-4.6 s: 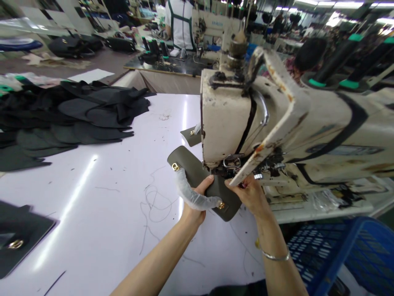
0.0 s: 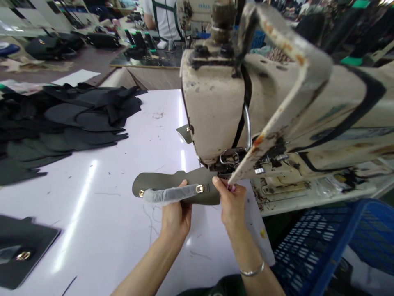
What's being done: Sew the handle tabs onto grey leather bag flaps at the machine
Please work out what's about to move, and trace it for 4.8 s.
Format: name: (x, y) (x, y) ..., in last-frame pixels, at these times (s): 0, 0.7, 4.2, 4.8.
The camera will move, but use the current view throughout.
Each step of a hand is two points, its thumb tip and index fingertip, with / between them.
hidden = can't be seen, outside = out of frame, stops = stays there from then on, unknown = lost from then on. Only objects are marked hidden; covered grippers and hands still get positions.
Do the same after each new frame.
grey leather bag flap with wrapped handle: (177, 187) (182, 191) (179, 216) (220, 222)
pink thread snips: (232, 187) (232, 187) (221, 183) (232, 181)
left hand: (186, 182)/(181, 180) (192, 203)/(188, 189) (210, 167)/(208, 174) (212, 171)/(210, 171)
right hand: (215, 178)/(219, 195) (217, 181)/(219, 195) (212, 172)/(208, 184) (215, 174)/(214, 183)

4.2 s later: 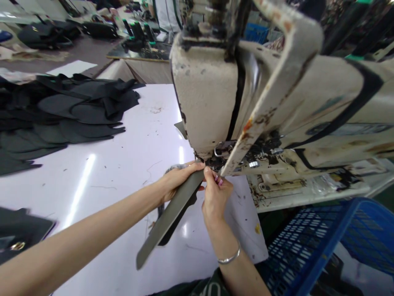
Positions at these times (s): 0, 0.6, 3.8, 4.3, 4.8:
grey leather bag flap with wrapped handle: (174, 210) (215, 217) hidden hidden (202, 171)
grey leather bag flap with wrapped handle: hidden hidden (324, 248) (327, 269) (360, 247)
pink thread snips: (217, 178) (228, 177) hidden hidden outside
right hand: (208, 168)/(204, 180) (212, 169)/(211, 179) (322, 249)/(325, 243) (326, 272)/(325, 278) outside/(349, 279)

